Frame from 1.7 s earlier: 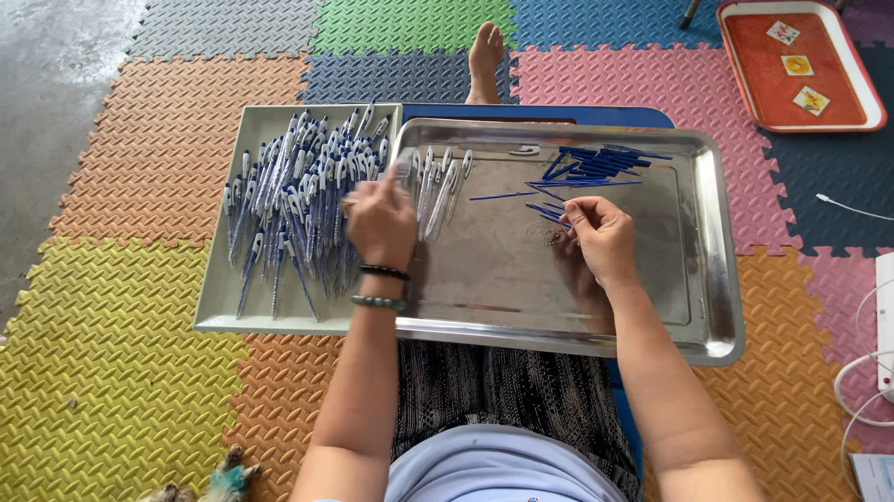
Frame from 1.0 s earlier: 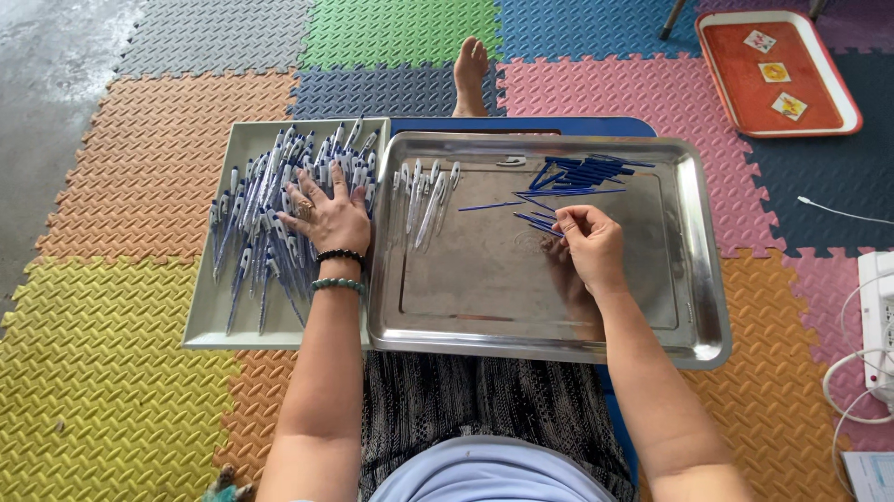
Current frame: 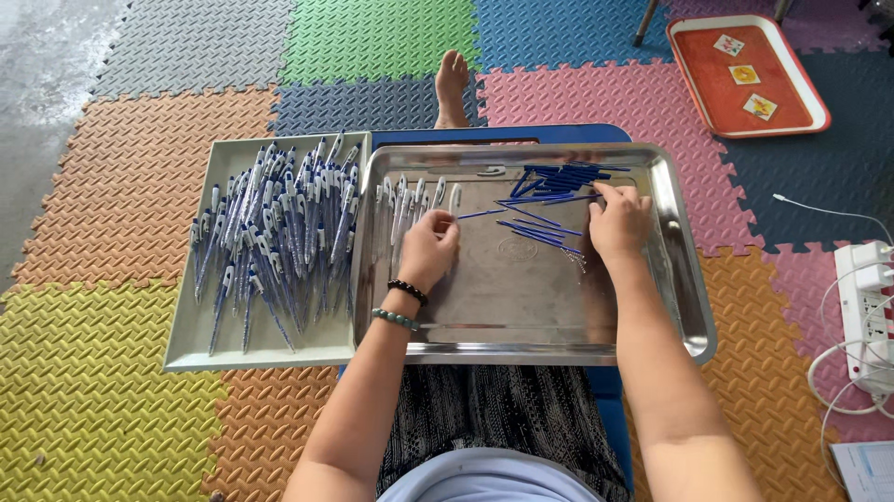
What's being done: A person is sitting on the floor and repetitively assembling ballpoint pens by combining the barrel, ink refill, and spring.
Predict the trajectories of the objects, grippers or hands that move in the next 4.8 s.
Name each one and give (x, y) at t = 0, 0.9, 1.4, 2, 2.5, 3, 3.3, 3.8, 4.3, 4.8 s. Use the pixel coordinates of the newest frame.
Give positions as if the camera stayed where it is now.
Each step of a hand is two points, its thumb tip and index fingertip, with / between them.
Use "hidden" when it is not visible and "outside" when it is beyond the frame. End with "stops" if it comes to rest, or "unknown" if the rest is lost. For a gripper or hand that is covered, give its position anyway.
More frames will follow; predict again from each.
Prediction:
clear pen barrel with white clip: (448, 218) (474, 239) (475, 240) (466, 241) (469, 241) (467, 241) (460, 236) (462, 238) (466, 244) (470, 246)
small metal spring: hidden hidden (525, 216) (502, 206) (500, 213) (494, 216) hidden hidden hidden hidden
thin blue ink refill: hidden hidden hidden hidden hidden hidden (570, 198) (570, 199) (558, 193) (527, 208)
left hand: (458, 230)/(456, 220) (480, 244)/(475, 233) (477, 245)/(478, 235) (469, 243)/(480, 239) (470, 242)/(480, 235) (469, 243)/(479, 234) (461, 237)/(471, 225) (466, 240)/(473, 227) (470, 246)/(475, 235) (474, 249)/(477, 238)
right hand: (592, 205)/(597, 187) (553, 242)/(556, 236) (530, 196)/(533, 201) (510, 196)/(513, 196) (503, 205)/(507, 202) (495, 215)/(495, 210) (533, 208)/(536, 205) (536, 201)/(543, 202) (564, 180)/(553, 188) (517, 199)/(547, 187)

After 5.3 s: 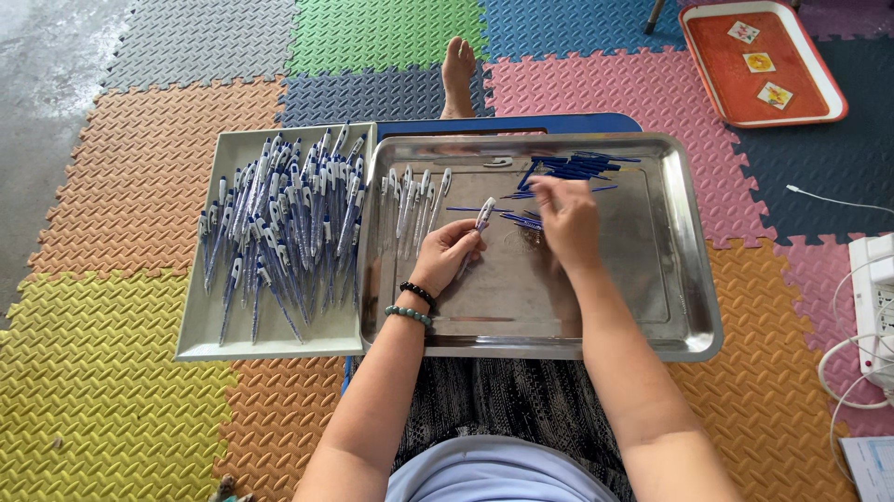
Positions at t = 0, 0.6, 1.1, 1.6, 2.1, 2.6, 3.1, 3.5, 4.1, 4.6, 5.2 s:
clear pen barrel with white clip: (475, 233) (471, 231) (446, 231) (473, 233) (475, 233) (481, 236) stops
blue pen plunger: hidden hidden (463, 295) (521, 198) (522, 196) (528, 198) (522, 202) (519, 205) (514, 210) stops
left hand: (477, 233)/(483, 223) (471, 229)/(478, 222) (449, 218)/(458, 216) (476, 234)/(481, 225) (483, 235)/(485, 226) stops
right hand: (536, 186)/(531, 185) (552, 195)/(553, 190) (471, 302)/(466, 296) (523, 204)/(525, 196) (523, 202)/(531, 181) (525, 200)/(538, 177) (523, 198)/(533, 184) (524, 198)/(526, 190) (514, 207)/(513, 201) stops

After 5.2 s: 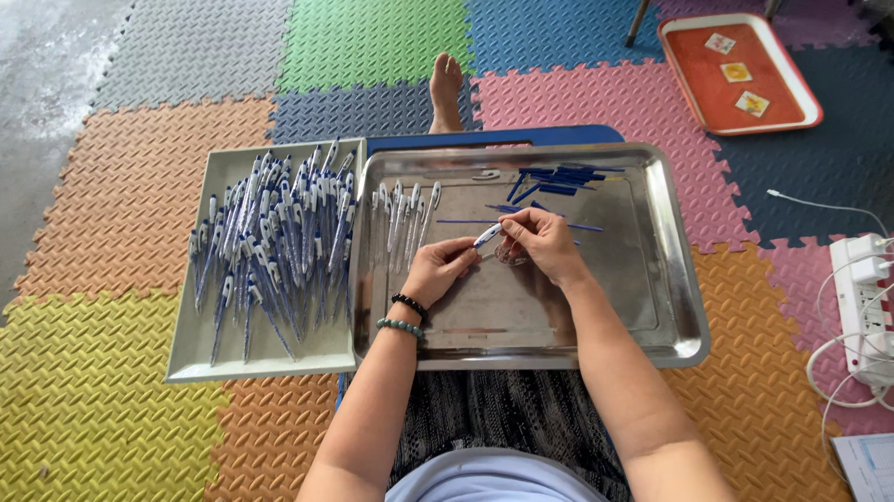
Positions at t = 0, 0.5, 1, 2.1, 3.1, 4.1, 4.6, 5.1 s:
clear pen barrel with white clip: (471, 248) (463, 239) (315, 216) hidden hidden hidden hidden hidden
blue pen plunger: (503, 224) (487, 209) hidden hidden hidden hidden hidden hidden
white pen clip: (486, 174) (486, 174) (486, 174) (486, 174) (505, 230) (491, 229) stops
left hand: (477, 252)/(479, 240) (468, 240)/(469, 230) (322, 223)/(313, 209) (462, 199)/(472, 168) (495, 252)/(501, 245) (483, 248)/(494, 243) stops
right hand: (501, 220)/(499, 220) (544, 194)/(545, 191) (532, 215)/(535, 214) (533, 212)/(534, 204) (515, 205)/(522, 199) (553, 213)/(556, 206) (546, 209)/(549, 206) (539, 208)/(546, 201)

